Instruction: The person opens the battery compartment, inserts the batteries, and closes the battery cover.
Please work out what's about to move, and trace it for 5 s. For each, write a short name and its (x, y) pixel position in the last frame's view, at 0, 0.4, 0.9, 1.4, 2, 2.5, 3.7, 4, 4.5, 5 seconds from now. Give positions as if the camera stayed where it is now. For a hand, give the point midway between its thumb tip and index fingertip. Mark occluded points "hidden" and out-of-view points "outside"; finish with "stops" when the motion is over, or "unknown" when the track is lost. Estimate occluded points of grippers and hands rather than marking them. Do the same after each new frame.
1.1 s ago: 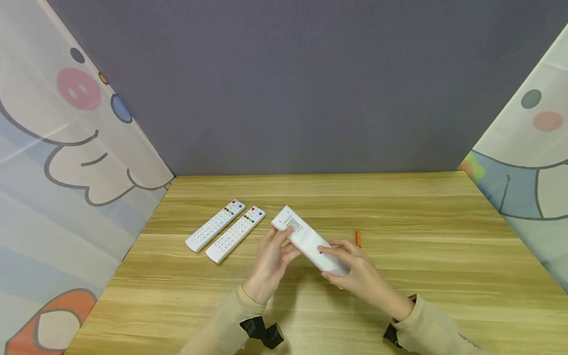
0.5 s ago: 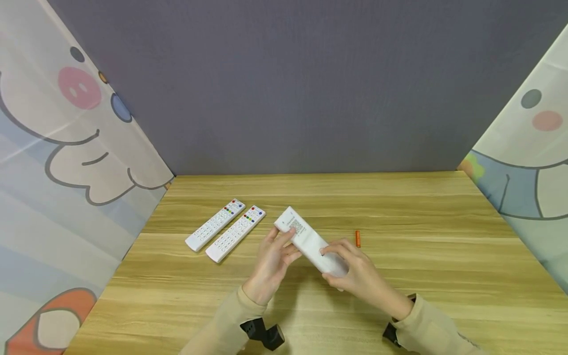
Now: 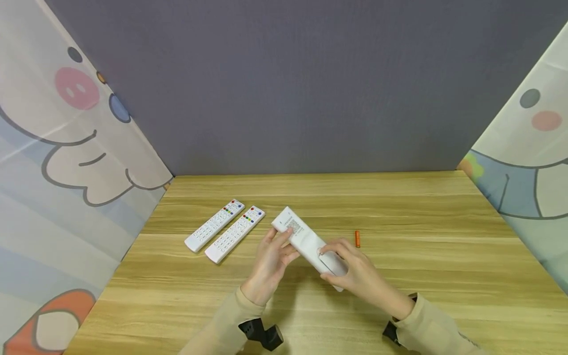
white remote control: (309, 244) (309, 246) (306, 245) (305, 247) (299, 246) (287, 247) (274, 249) stops
white battery cover: (332, 262) (337, 263) (339, 258) (340, 256) (350, 248) (373, 245) (389, 251) stops
left hand: (290, 227) (287, 228) (283, 227) (281, 228) (276, 228) (263, 230) (248, 234) stops
right hand: (323, 270) (327, 266) (333, 260) (338, 256) (353, 246) (375, 246) (388, 256) (389, 255) (388, 255) (384, 250)

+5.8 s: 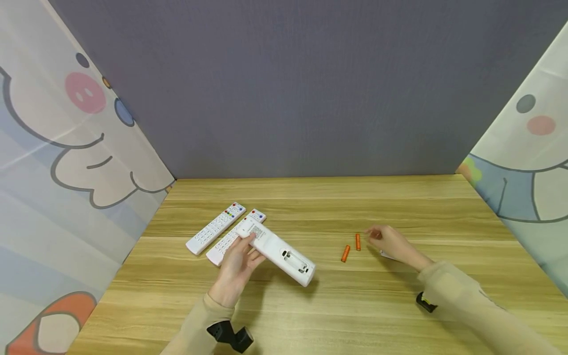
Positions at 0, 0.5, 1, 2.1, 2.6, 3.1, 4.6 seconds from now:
white remote control: (276, 250) (278, 251) (280, 252) (282, 253) (282, 252) (285, 251) (292, 252)
orange battery: (358, 242) (358, 242) (358, 242) (357, 235) (351, 235) (339, 241) (322, 261)
left hand: (251, 235) (252, 236) (255, 235) (255, 235) (256, 236) (258, 234) (269, 235)
right hand: (370, 240) (363, 238) (358, 240) (358, 237) (353, 240) (341, 247) (316, 269)

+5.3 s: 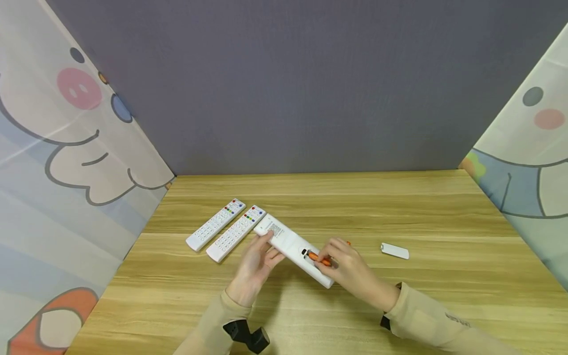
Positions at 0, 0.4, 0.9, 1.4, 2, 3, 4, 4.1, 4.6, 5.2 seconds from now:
orange battery: (319, 259) (317, 258) (316, 258) (316, 260) (315, 260) (312, 263) (303, 262) stops
orange battery: (348, 244) (348, 244) (348, 244) (348, 244) (348, 244) hidden (345, 252) stops
right hand: (318, 270) (320, 269) (325, 267) (323, 267) (322, 269) (334, 264) (350, 255) (350, 256) (347, 259) (349, 262)

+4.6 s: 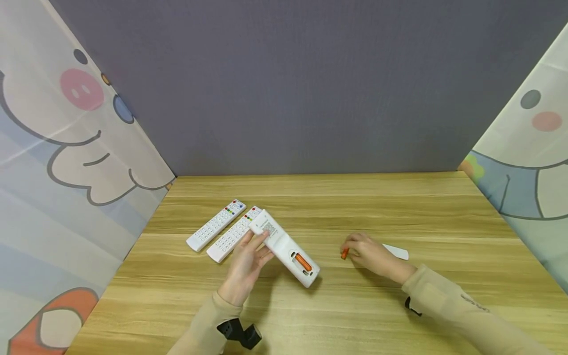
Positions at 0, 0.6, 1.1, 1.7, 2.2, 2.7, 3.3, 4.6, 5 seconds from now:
white remote control: (284, 248) (284, 247) (283, 246) (283, 244) (285, 245) (288, 244) (290, 241) (292, 236) (293, 237)
orange battery: (303, 262) (301, 263) (300, 261) (300, 260) (303, 260) (305, 260) (308, 256) (311, 251) (311, 249)
orange battery: (345, 252) (347, 255) (348, 256) (347, 256) (342, 258) (337, 256) (329, 254) (324, 250) (320, 249)
left hand: (264, 231) (264, 231) (263, 229) (263, 228) (265, 228) (268, 227) (270, 223) (273, 220) (274, 220)
right hand: (347, 259) (349, 262) (352, 263) (347, 263) (341, 263) (336, 263) (327, 260) (318, 258) (315, 259)

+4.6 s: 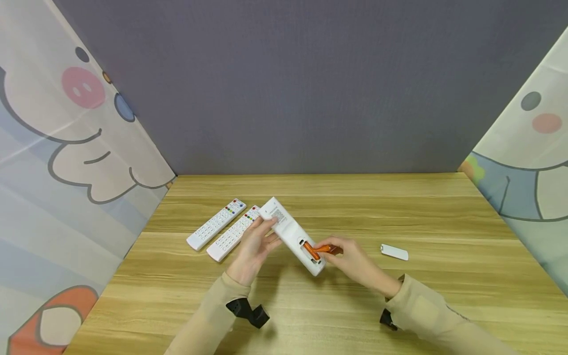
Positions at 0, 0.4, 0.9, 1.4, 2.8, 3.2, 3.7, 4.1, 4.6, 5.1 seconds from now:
orange battery: (324, 249) (320, 249) (317, 251) (315, 251) (316, 258) (314, 257) (313, 258) (312, 258) (310, 259) (307, 259)
right hand: (318, 258) (315, 258) (314, 253) (312, 259) (311, 269) (311, 268) (310, 271) (315, 269) (335, 263) (361, 257)

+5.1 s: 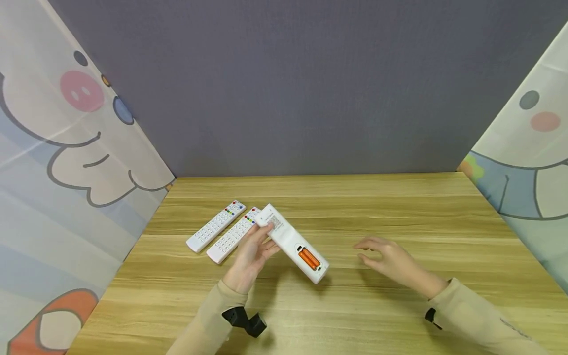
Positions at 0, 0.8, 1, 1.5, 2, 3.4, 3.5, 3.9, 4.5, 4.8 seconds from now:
white battery cover: (393, 252) (392, 251) (392, 251) (392, 251) (391, 251) (377, 248) (375, 248) (365, 249) (347, 256) (338, 259)
right hand: (361, 258) (383, 253) (385, 254) (390, 255) (389, 255) (374, 252) (373, 252) (364, 253) (346, 257) (337, 260)

